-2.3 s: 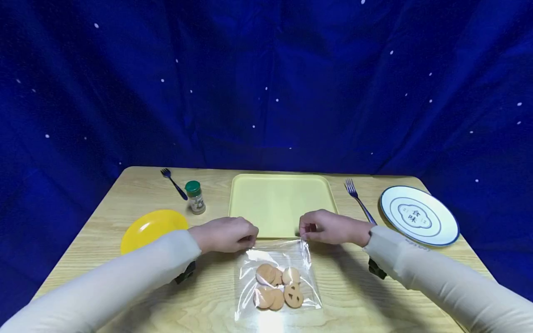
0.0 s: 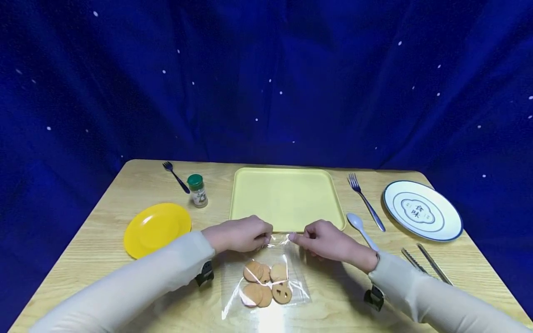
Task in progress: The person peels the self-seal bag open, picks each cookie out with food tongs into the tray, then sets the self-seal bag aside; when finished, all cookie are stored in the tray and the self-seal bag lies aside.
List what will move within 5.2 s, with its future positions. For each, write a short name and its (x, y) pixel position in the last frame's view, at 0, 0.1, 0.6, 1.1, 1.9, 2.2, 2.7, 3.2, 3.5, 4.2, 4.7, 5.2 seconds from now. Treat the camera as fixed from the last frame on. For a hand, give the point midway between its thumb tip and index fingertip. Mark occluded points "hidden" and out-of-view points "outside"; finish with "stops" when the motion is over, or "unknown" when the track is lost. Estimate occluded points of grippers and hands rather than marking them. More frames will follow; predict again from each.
clear self-seal plastic bag: (265, 277) (265, 277) (265, 276) (265, 276) (265, 275) (267, 270) (268, 266) (268, 266) (268, 266) (277, 266) stops
left hand: (268, 238) (268, 239) (271, 238) (268, 239) (270, 238) (271, 233) (270, 230) (270, 230) (269, 229) (271, 232) (273, 229) (267, 238)
right hand: (299, 241) (298, 244) (298, 237) (307, 241) (308, 259) (305, 262) (307, 262) (313, 273) (307, 282) (323, 251) (303, 252) (305, 247)

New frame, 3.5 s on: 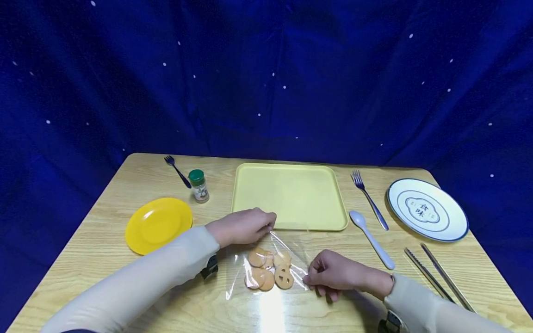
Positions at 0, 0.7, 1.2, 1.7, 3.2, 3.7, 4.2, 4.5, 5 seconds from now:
clear self-seal plastic bag: (269, 264) (278, 264) (275, 263) (275, 263) (278, 253) stops
metal food tongs: (437, 276) (437, 276) (437, 276) (437, 276) (437, 276) (439, 281) (456, 282) (383, 242) (336, 247)
left hand: (270, 227) (272, 230) (275, 227) (268, 235) (252, 236) stops
right hand: (308, 280) (324, 250) (305, 250) (306, 245) (352, 244) (443, 294) (455, 288) (396, 246) (350, 247)

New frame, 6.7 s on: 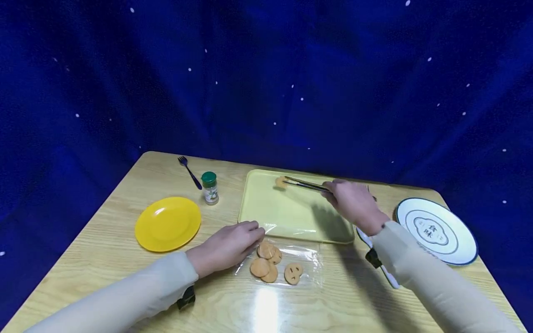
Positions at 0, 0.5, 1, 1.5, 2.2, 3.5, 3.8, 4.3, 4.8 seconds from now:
metal food tongs: (325, 189) (304, 184) (305, 191) (323, 196) (373, 260) (353, 252) (358, 263) (337, 258) (343, 254)
small round ridged cookie: (281, 182) (265, 179) (265, 184) stops
pretzel-shaped cookie: (293, 273) (293, 273) (293, 273) (293, 273) (293, 273) (293, 273) (293, 273) (286, 264) (293, 259)
right hand: (325, 194) (308, 189) (309, 193) (324, 203) (384, 262) (359, 254) (362, 262) (342, 260) (350, 256)

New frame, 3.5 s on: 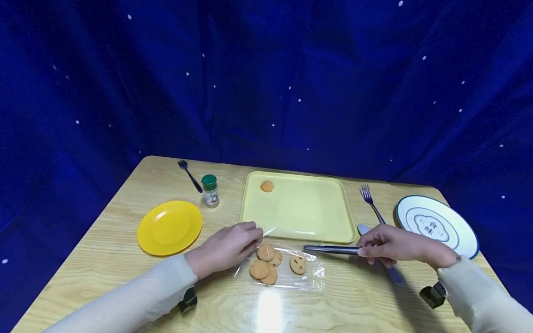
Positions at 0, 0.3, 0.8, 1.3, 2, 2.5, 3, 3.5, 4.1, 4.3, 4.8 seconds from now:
metal food tongs: (354, 251) (359, 262) (338, 258) (344, 253) (359, 209) (331, 189) (328, 195) (333, 190) (382, 242) (371, 253) (331, 248)
pretzel-shaped cookie: (297, 265) (297, 265) (288, 265) (294, 259) (319, 204) (299, 181) (292, 188) stops
right hand: (360, 252) (363, 261) (343, 259) (351, 255) (359, 213) (332, 195) (325, 200) (333, 196) (386, 245) (375, 255) (334, 250)

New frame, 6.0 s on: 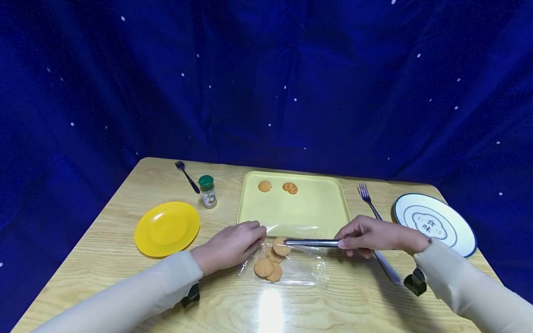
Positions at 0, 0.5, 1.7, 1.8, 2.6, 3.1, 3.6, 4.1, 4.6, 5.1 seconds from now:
metal food tongs: (334, 243) (385, 218) (355, 196) (358, 195) (387, 242) (348, 248) (330, 249) (344, 248) (395, 224) (328, 207)
plain round cookie: (281, 246) (332, 206) (313, 191) stops
round cookie with dark specks: (275, 255) (275, 255) (275, 255) (275, 255) (275, 255) (275, 255) (280, 253) (293, 252) (344, 213) (283, 202)
right hand: (339, 244) (382, 222) (353, 201) (355, 200) (393, 244) (348, 247) (327, 247) (343, 245) (394, 227) (325, 207)

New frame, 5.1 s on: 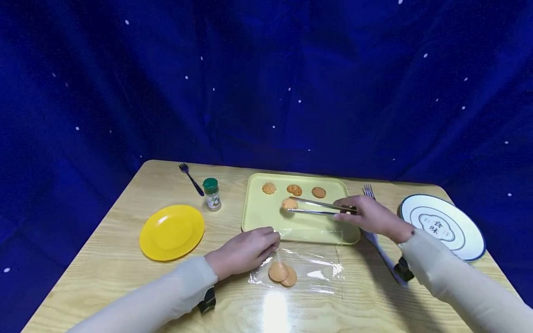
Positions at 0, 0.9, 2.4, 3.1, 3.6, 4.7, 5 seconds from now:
metal food tongs: (334, 209) (330, 208) (330, 261) (330, 253) (333, 259) (350, 213) (341, 210)
round cookie with dark specks: (289, 204) (271, 211) stops
plain round cookie: (278, 272) (278, 272) (278, 272) (283, 258) (283, 260) (306, 205) (302, 205)
right hand: (331, 209) (335, 211) (337, 262) (336, 255) (340, 260) (352, 216) (344, 214)

